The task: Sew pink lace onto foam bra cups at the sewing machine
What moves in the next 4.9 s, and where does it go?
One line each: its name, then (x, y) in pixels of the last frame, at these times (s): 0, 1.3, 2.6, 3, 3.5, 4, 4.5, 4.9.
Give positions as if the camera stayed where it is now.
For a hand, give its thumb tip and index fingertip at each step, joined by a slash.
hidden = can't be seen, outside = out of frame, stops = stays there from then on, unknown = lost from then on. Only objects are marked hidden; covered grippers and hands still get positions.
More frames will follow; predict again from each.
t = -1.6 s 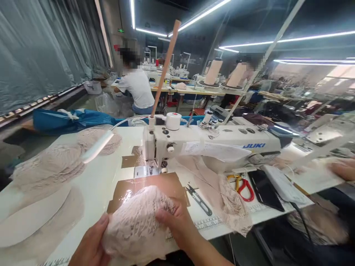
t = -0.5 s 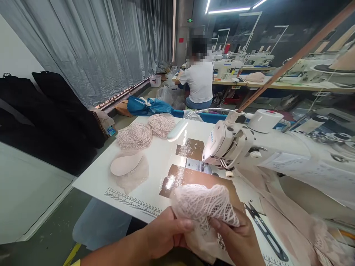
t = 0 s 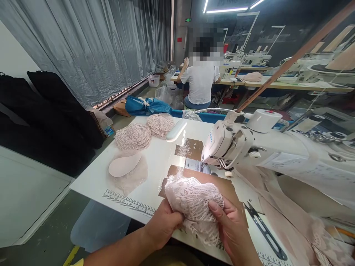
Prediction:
pink lace-covered foam bra cup: (194, 207) (187, 232) (193, 228) (158, 163) (182, 173) (183, 177) (184, 172) (183, 167)
left hand: (188, 220)/(192, 197) (190, 235)/(184, 223) (201, 205)/(195, 211) (167, 150)/(162, 159) (198, 191)/(197, 193) (197, 177)/(201, 175) (197, 174)/(201, 170) (194, 172)/(199, 165)
right hand: (213, 199)/(204, 191) (193, 220)/(191, 228) (201, 199)/(203, 209) (227, 191)/(223, 191) (210, 185)/(200, 186) (215, 186)/(201, 176) stops

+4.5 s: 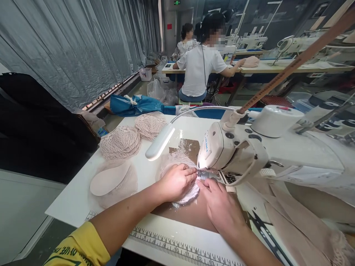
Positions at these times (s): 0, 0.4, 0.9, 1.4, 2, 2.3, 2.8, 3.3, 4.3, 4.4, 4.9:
pink lace-covered foam bra cup: (179, 180) (178, 174) (179, 227) (184, 220) (178, 202) (176, 195) (173, 194) stops
left hand: (194, 182)/(198, 176) (190, 180)/(196, 171) (179, 205)/(193, 206) (193, 202)/(198, 188) (185, 191)/(197, 180) (184, 196)/(194, 192) (187, 197)/(182, 200) (186, 203)/(191, 204) (195, 214)/(196, 207) (195, 214)/(196, 206) (195, 211)/(197, 203)
right hand: (214, 195)/(198, 181) (213, 193)/(199, 181) (210, 196)/(199, 194) (209, 195)/(198, 186) (212, 193)/(200, 187) (217, 194)/(206, 193) (219, 197)/(213, 203) (215, 225)/(197, 211) (217, 227)/(198, 212) (217, 226)/(199, 211) (218, 219)/(199, 205)

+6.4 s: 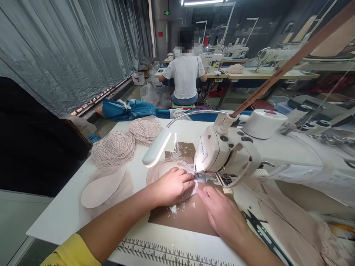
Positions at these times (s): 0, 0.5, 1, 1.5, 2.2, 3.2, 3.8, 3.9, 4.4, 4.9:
pink lace-covered foam bra cup: (171, 177) (172, 168) (172, 166) (175, 200) (176, 196) (177, 180) (176, 178) (175, 178) (174, 176) (174, 173)
left hand: (188, 190)/(196, 183) (187, 182)/(195, 179) (184, 180)/(192, 176) (188, 194)/(180, 191) (193, 194)/(196, 183) (190, 186)/(195, 180) (191, 193)/(193, 188) (192, 194)/(193, 190) (193, 195)/(197, 186) (192, 194)/(196, 185)
right hand: (211, 200)/(196, 189) (211, 194)/(196, 182) (207, 191)/(195, 183) (210, 191)/(199, 184) (209, 192)/(196, 183) stops

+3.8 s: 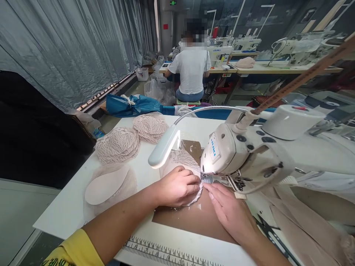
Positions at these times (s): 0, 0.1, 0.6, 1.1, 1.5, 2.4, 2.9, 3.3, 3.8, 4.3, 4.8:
pink lace-covered foam bra cup: (181, 178) (180, 178) (179, 176) (179, 173) (179, 172) (178, 173) (178, 174) (177, 171) (177, 169) (177, 163) (171, 157)
left hand: (197, 195)/(199, 189) (198, 196)/(199, 191) (199, 197)/(203, 187) (198, 196)/(202, 186) (196, 192)/(193, 192) (199, 197)/(196, 196) (190, 202)/(197, 193) (197, 190)/(195, 192) (197, 196)/(199, 190) (189, 178)/(196, 174) (180, 166)/(188, 161)
right hand: (215, 194)/(203, 185) (215, 196)/(201, 187) (216, 196)/(202, 185) (216, 197)/(201, 186) (216, 195)/(204, 185) (215, 199)/(200, 191) (213, 192)/(202, 183) (206, 189)/(201, 189) (213, 198)/(201, 188) (213, 196)/(200, 185) (212, 195)/(200, 190)

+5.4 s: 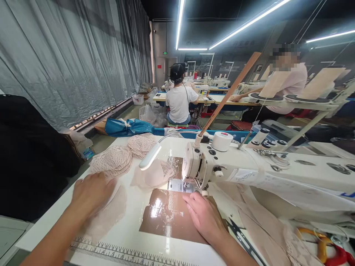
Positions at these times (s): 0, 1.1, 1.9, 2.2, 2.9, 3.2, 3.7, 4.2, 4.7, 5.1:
pink lace-covered foam bra cup: (100, 208) (174, 228) (168, 230) (172, 226) (172, 220) (171, 218) (170, 211) (168, 209) stops
left hand: (116, 181)/(108, 182) (160, 211)/(160, 213) (167, 195)/(167, 196) (181, 210)/(183, 210) (181, 212)/(184, 193) (181, 208)/(184, 188) (178, 204)/(184, 187) (183, 207)/(182, 199) (181, 206)/(183, 198) (183, 201)/(180, 202)
right hand: (193, 204)/(184, 202) (188, 220)/(188, 226) (184, 220)/(180, 220) (188, 214)/(184, 218) (191, 206)/(184, 197) (191, 203)/(185, 195) (191, 199)/(186, 194) (196, 206)/(184, 199) (197, 208)/(185, 200) (192, 203)/(186, 204)

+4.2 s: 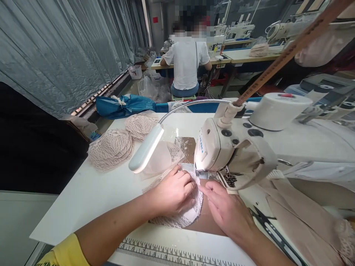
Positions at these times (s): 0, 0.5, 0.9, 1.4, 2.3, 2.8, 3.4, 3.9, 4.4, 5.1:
pink lace-covered foam bra cup: (179, 198) (178, 198) (178, 198) (177, 197) (176, 197) (175, 191) (174, 191) (176, 188) (177, 183) (176, 178)
left hand: (196, 199)/(195, 188) (195, 198)/(197, 187) (196, 191)/(193, 191) (195, 184)/(189, 195) (194, 191)/(197, 176) (190, 183)/(193, 172) (190, 193)/(199, 187) (190, 189)/(199, 180) (189, 186)/(198, 179) (190, 200)/(193, 182)
right hand: (213, 194)/(197, 185) (214, 196)/(198, 186) (208, 193)/(200, 192) (203, 188)/(204, 194) (205, 190)/(198, 191) (204, 189)/(195, 180) (211, 191)/(198, 182) (210, 188)/(198, 179) (211, 190)/(198, 183) (211, 190)/(199, 183)

